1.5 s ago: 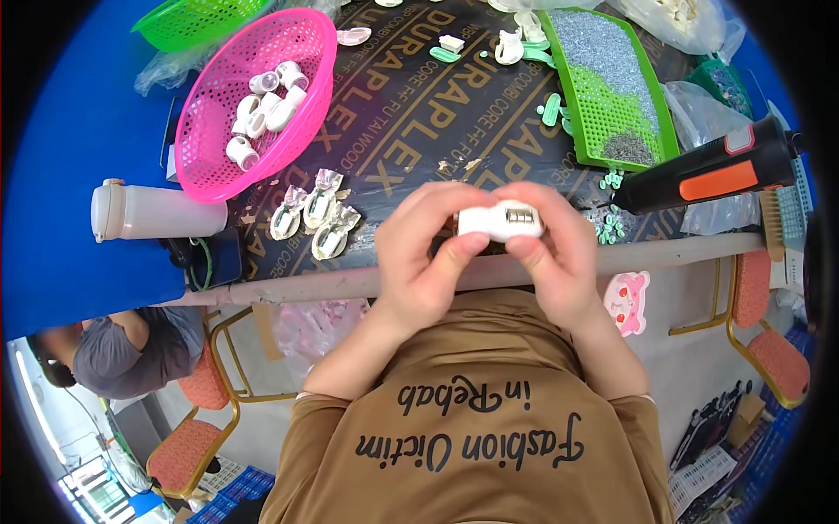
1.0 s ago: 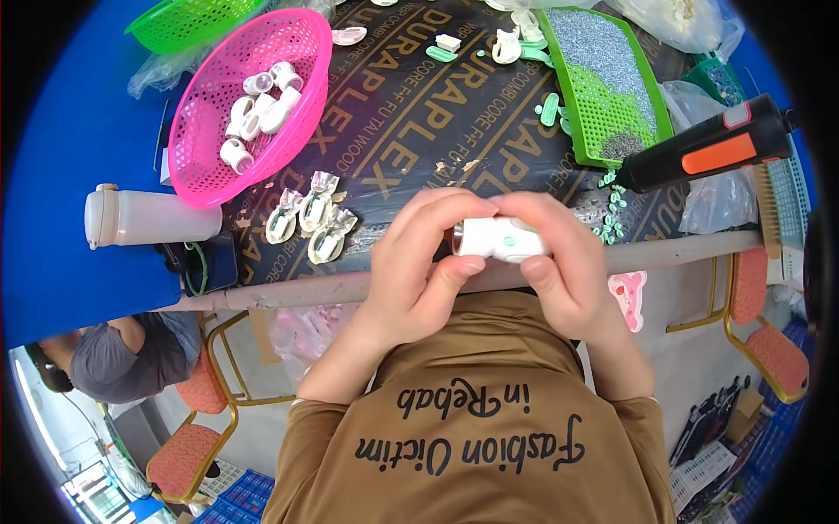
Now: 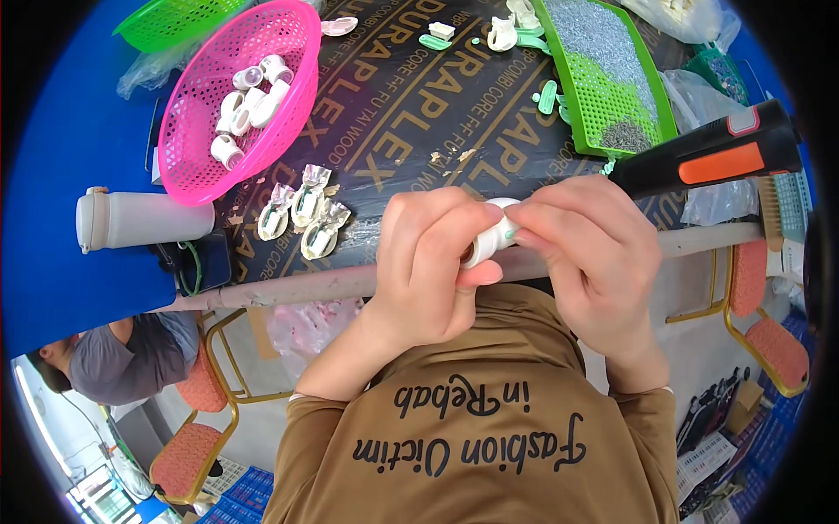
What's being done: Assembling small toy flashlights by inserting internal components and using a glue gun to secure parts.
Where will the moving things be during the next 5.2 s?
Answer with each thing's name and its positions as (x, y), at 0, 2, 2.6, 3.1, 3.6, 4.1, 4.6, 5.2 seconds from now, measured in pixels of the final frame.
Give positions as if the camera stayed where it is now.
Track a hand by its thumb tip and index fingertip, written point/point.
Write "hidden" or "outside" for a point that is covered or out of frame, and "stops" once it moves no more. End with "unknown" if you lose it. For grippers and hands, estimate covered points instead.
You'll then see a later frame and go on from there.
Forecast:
white toy flashlight: (492, 234) (503, 217) (508, 245) (505, 249) (503, 246) (514, 243) (514, 245) (506, 261)
left hand: (509, 264)/(491, 207) (487, 240)/(507, 191) (492, 260)/(517, 229) (495, 271)/(511, 236) (488, 271)/(499, 228) (488, 262)/(488, 245) (486, 257)/(483, 246) (495, 278)/(507, 222)
right hand: (528, 232)/(531, 214) (503, 244)/(538, 175) (516, 260)/(504, 217) (509, 282)/(513, 192) (530, 276)/(513, 172) (501, 273)/(515, 214) (500, 282)/(525, 224) (513, 293)/(516, 236)

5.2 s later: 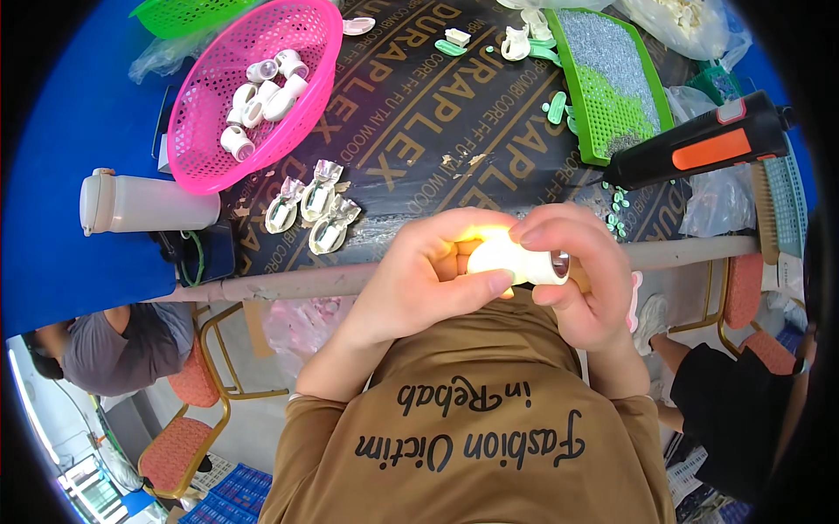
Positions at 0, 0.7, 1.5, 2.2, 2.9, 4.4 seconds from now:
white toy flashlight: (516, 262) (518, 259) (523, 262) (510, 251) (490, 243) (477, 244)
left hand: (505, 278)/(517, 226) (497, 276)/(503, 242) (512, 282)/(514, 238) (502, 280)/(507, 236) (492, 270)/(495, 205) (485, 259)/(474, 225)
right hand: (523, 293)/(528, 238) (517, 281)/(516, 229) (536, 284)/(519, 228) (535, 246)/(516, 185) (512, 252)/(477, 221) (504, 243)/(502, 232)

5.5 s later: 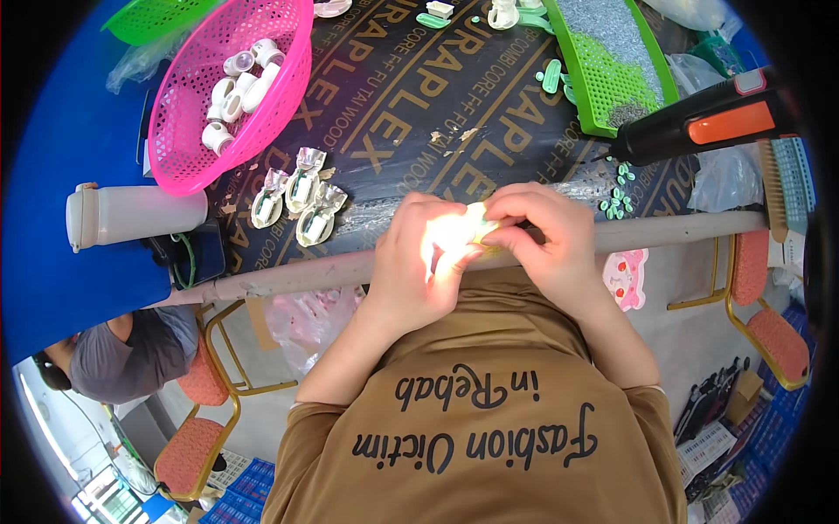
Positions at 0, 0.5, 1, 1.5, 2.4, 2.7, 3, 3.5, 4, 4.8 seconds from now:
white toy flashlight: (465, 229) (468, 234) (475, 238) (479, 259) (492, 234) (497, 233) (481, 230) (474, 238) (478, 240) (492, 230)
left hand: (475, 245)/(459, 209) (474, 253)/(458, 217) (476, 269)/(460, 223) (454, 261)/(452, 254) (485, 267)/(479, 217) (487, 266)/(481, 217) (476, 256)/(467, 207) (476, 258)/(465, 221) (478, 257)/(465, 223) (483, 255)/(477, 221)
right hand: (493, 231)/(499, 213) (497, 231)/(494, 217) (488, 246)/(472, 203) (468, 284)/(472, 230) (502, 246)/(489, 212) (504, 244)/(490, 211) (505, 241)/(502, 211) (503, 244)/(507, 231) (506, 228)/(502, 218) (503, 242)/(481, 205)

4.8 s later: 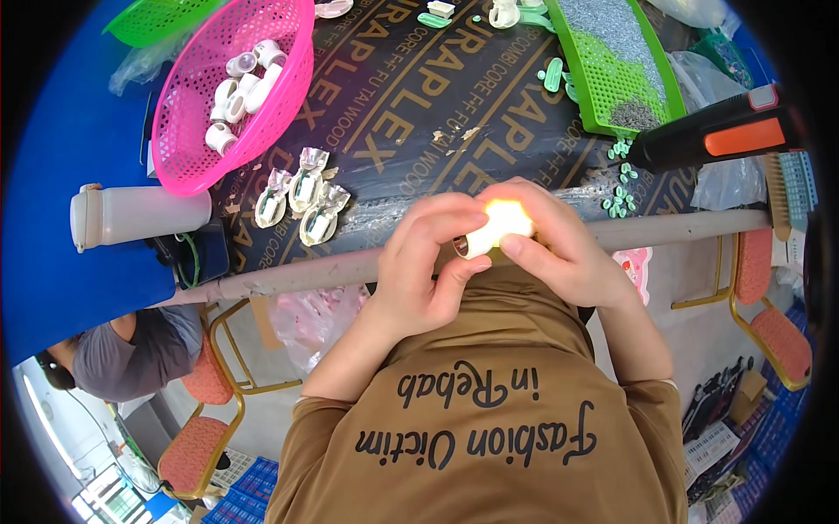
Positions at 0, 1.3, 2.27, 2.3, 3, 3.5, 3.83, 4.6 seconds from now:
left hand: (485, 254)/(478, 219) (484, 247)/(481, 206) (488, 254)/(481, 209) (488, 255)/(481, 210) (485, 249)/(482, 210) (461, 241)/(451, 198) (466, 245)/(460, 205) (473, 248)/(454, 203)
right hand: (505, 240)/(483, 203) (506, 236)/(489, 202) (505, 239)/(494, 200) (506, 240)/(494, 200) (504, 241)/(493, 203) (508, 249)/(505, 189) (488, 242)/(482, 194) (492, 239)/(499, 217)

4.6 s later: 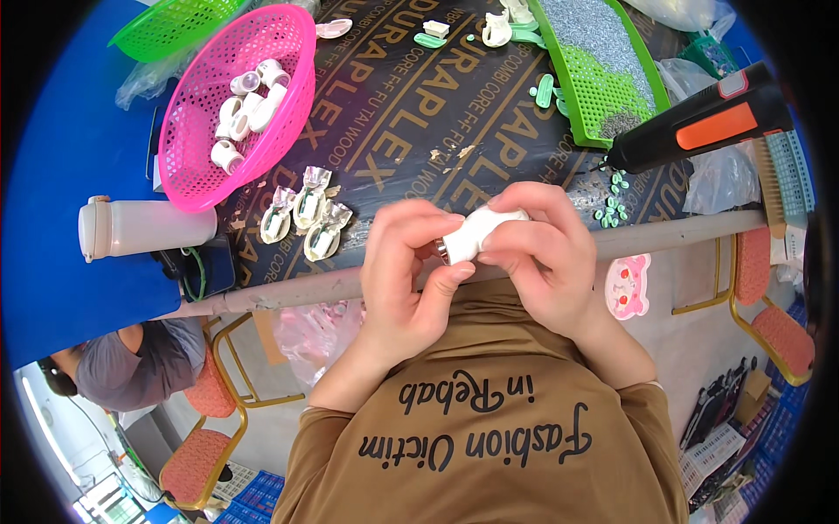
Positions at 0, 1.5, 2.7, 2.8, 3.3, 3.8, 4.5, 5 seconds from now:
white toy flashlight: (480, 233) (489, 234) (469, 236) (476, 239) (477, 227) (481, 241) (479, 288) (454, 226)
left hand: (469, 262)/(450, 219) (469, 265)/(457, 226) (434, 256)/(429, 208) (429, 237)/(453, 203) (463, 253)/(448, 202) (458, 255)/(452, 218) (468, 279)/(503, 253) (436, 250)/(452, 192)
right hand: (487, 253)/(492, 232) (487, 247)/(492, 198) (495, 264)/(506, 195) (490, 266)/(495, 211) (506, 252)/(491, 182) (496, 259)/(498, 211) (484, 230)/(460, 217) (545, 115)/(544, 107)

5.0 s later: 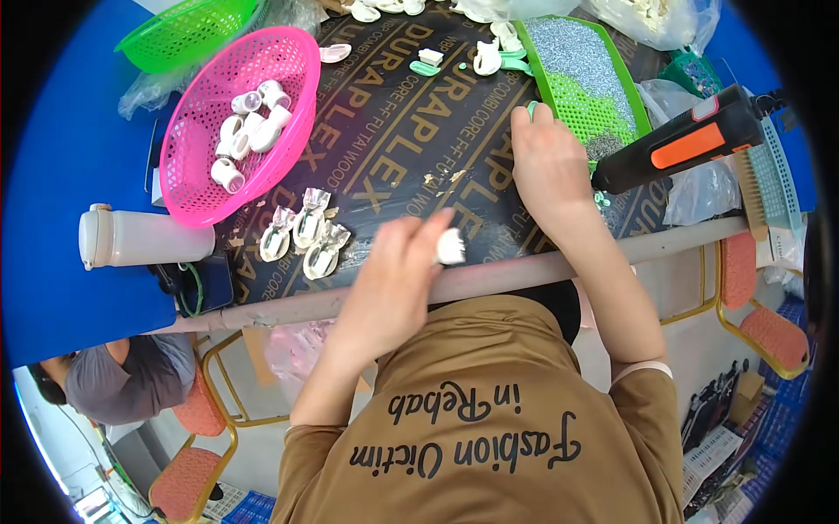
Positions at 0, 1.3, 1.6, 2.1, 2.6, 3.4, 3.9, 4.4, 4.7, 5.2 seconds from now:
white toy flashlight: (446, 246) (483, 252) (480, 258) (472, 258) (472, 257) (488, 253) (484, 257) stops
mint green battery cover: (532, 110) (521, 222) (479, 265) (460, 267) (465, 262) (478, 253) stops
black and orange electric screwdriver: (679, 141) (679, 141) (679, 141) (679, 141) (679, 141) (679, 141) (679, 137) (660, 53) (656, 50) (645, 50)
left hand: (428, 269)/(444, 215) (479, 281)/(474, 238) (475, 284)/(474, 244) (469, 281)/(473, 241) (469, 277)/(474, 245) (477, 282)/(480, 258) (473, 285)/(477, 267) (472, 284)/(473, 269) stops
right hand: (530, 140)/(529, 133) (526, 239)/(513, 191) (506, 269)/(495, 249) (489, 278)/(477, 258) (493, 275)/(475, 264) (516, 253)/(527, 215) (643, 177)/(657, 106) (631, 26)/(642, 5) (620, 25)/(621, 30) (612, 22)/(614, 23)

